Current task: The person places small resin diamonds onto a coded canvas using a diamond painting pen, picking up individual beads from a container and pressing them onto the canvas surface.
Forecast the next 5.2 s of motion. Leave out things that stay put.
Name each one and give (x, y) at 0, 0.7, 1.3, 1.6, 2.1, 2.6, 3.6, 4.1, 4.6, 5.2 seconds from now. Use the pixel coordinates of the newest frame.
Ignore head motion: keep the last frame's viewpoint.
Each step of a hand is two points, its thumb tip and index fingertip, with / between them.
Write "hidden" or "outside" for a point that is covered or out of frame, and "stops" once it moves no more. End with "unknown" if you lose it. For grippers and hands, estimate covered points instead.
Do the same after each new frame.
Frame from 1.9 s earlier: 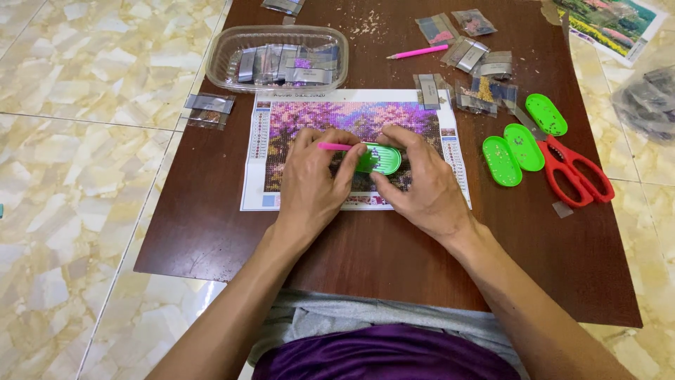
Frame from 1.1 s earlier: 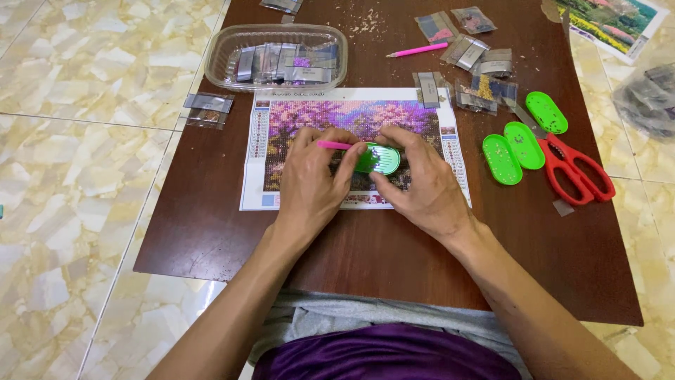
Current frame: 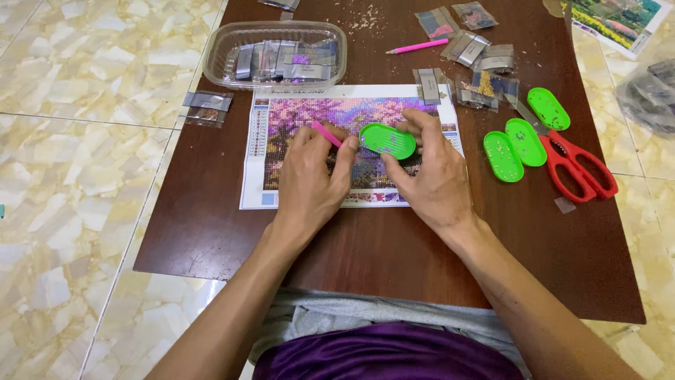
pink diamond painting pen: (331, 138) (336, 140) (338, 139) (346, 142) (328, 137) (341, 146) (344, 144) (330, 140) (336, 138) (347, 142)
right hand: (386, 156)/(405, 112) (386, 157)/(405, 113) (386, 158)/(405, 113) (386, 157)/(404, 112) (385, 158)/(403, 113) (381, 163)/(393, 117) (380, 166)/(390, 118) (385, 158)/(401, 112) stops

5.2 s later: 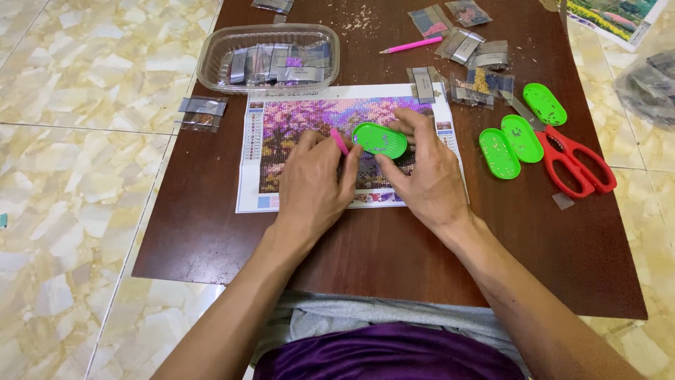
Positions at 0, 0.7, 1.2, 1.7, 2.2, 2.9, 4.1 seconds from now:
pink diamond painting pen: (341, 144) (328, 140) (328, 140) (330, 144) (340, 152) (341, 151) (319, 139)
green oval bead tray: (380, 139) (379, 141) (378, 141) (369, 152) (369, 153) (369, 153) (374, 143)
left hand: (355, 148)/(351, 156) (347, 137)/(348, 150) (348, 141)/(348, 147) (343, 140)/(350, 143) (359, 151)/(360, 151) (359, 152)/(360, 151) (336, 144)/(339, 160)
right hand: (380, 158)/(397, 111) (380, 157)/(395, 112) (378, 158)/(393, 112) (372, 170)/(380, 121) (375, 173)/(379, 121) (374, 171)/(379, 121) (375, 158)/(391, 113)

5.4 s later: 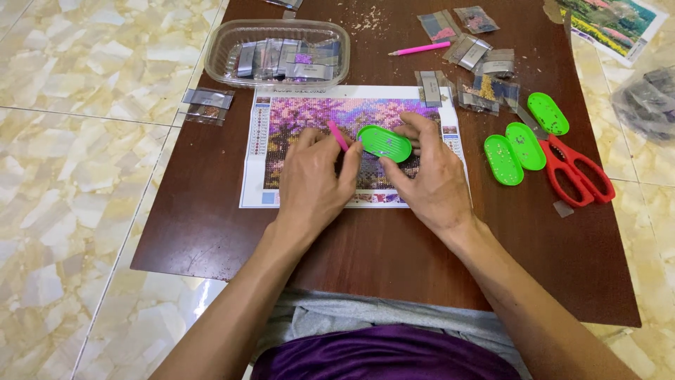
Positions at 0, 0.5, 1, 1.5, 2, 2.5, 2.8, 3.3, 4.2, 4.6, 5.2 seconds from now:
pink diamond painting pen: (340, 138) (341, 146) (353, 151) (354, 151) (333, 141) (334, 137) (336, 138) (351, 141) (276, 128) stops
left hand: (353, 145)/(351, 158) (361, 144)/(362, 147) (373, 153)/(370, 154) (371, 152)/(370, 153) (351, 138)/(355, 149) (349, 142)/(349, 157) (348, 142)/(347, 158) (365, 149)/(356, 161) (283, 115)/(301, 132) stops
right hand: (383, 160)/(402, 116) (383, 163)/(396, 116) (384, 169)/(392, 122) (384, 168)/(392, 120) (381, 165)/(396, 119) (386, 158)/(406, 114) (387, 159)/(407, 115) (387, 160)/(405, 115) (381, 164)/(391, 126) stops

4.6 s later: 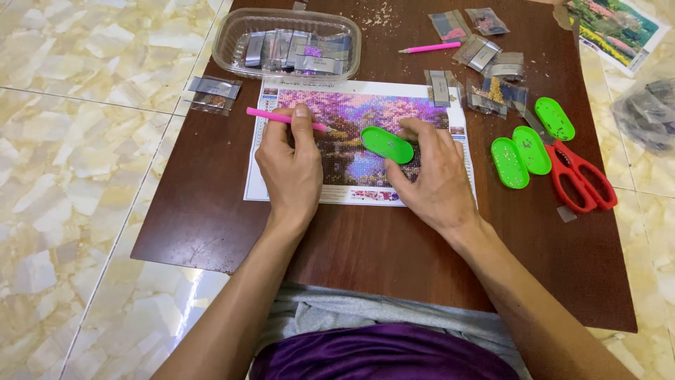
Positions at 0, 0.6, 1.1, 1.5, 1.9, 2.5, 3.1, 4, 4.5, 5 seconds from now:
pink diamond painting pen: (288, 119) (287, 119) (288, 119) (289, 119) (289, 120) (293, 119) (295, 119) (296, 119) (298, 119) (304, 122)
left hand: (298, 110)/(312, 125) (296, 109)/(311, 126) (296, 109)/(311, 124) (296, 109)/(312, 124) (294, 109)/(312, 125) (302, 110)/(315, 125) (304, 109)/(315, 125) (305, 108)/(318, 127) (308, 110)/(321, 129) (313, 113)/(323, 127)
right hand: (389, 165)/(401, 125) (389, 164)/(401, 123) (389, 164)/(401, 123) (391, 163)/(403, 123) (394, 159)/(407, 120) (414, 140)/(427, 121) (421, 141)/(421, 157) (432, 167)/(434, 178) (429, 170)/(432, 177) (415, 172)/(430, 150)

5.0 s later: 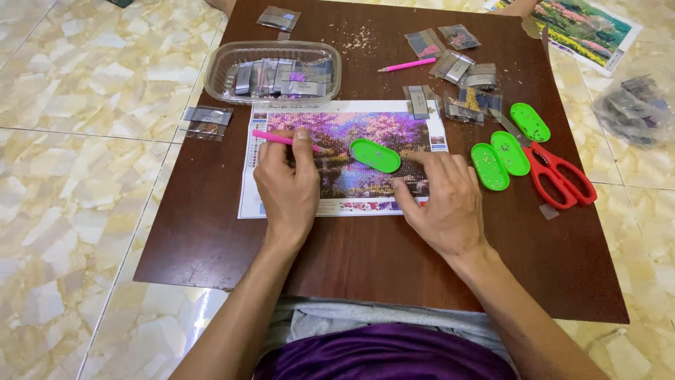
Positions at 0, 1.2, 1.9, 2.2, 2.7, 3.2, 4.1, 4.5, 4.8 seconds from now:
pink diamond painting pen: (289, 141) (282, 142) (271, 141) (290, 140) (297, 143) (327, 153) (335, 161) (308, 148) (305, 145)
left hand: (296, 132)/(307, 144) (292, 133)/(305, 145) (277, 132)/(293, 145) (300, 131)/(311, 142) (308, 135)/(317, 147) (345, 154)/(344, 155) (350, 161)/(349, 164) (320, 145)/(321, 148) (317, 140)/(319, 145)
right hand: (397, 181)/(410, 159) (396, 179)/(411, 154) (386, 168)/(396, 139) (379, 171)/(391, 138) (374, 163)/(388, 139) (376, 163)/(386, 134) (380, 168)/(384, 134) (383, 164)/(389, 130) (383, 165)/(389, 130)

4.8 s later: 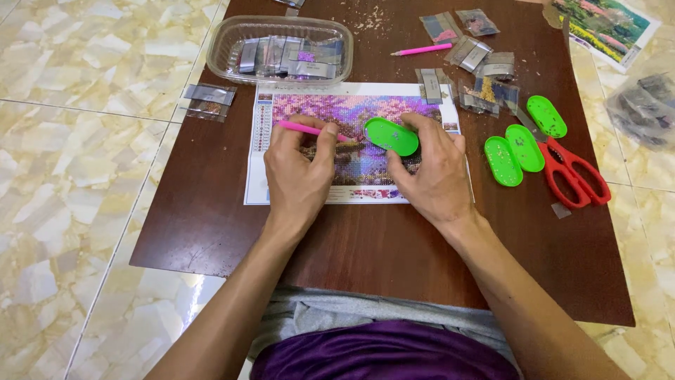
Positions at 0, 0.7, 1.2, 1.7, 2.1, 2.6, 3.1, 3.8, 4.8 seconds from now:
pink diamond painting pen: (313, 131) (348, 152) (349, 154) (336, 142) (344, 146) (347, 147) (344, 146) (340, 144) (355, 156)
green oval bead tray: (391, 136) (390, 139) (389, 140) (379, 147) (379, 148) (379, 148) (379, 149) (379, 148) (396, 132)
left hand: (326, 126)/(328, 131) (364, 159)/(360, 158) (367, 159)/(364, 158) (352, 138)/(350, 143) (363, 145)/(358, 149) (367, 147)/(360, 151) (365, 145)/(360, 148) (362, 143)/(358, 146) (370, 161)/(364, 162)
right hand: (393, 155)/(402, 118) (391, 157)/(399, 120) (390, 157)/(399, 119) (382, 163)/(387, 123) (381, 166)/(387, 124) (381, 165)/(386, 125) (379, 166)/(387, 126) (382, 165)/(389, 123) (394, 150)/(415, 107)

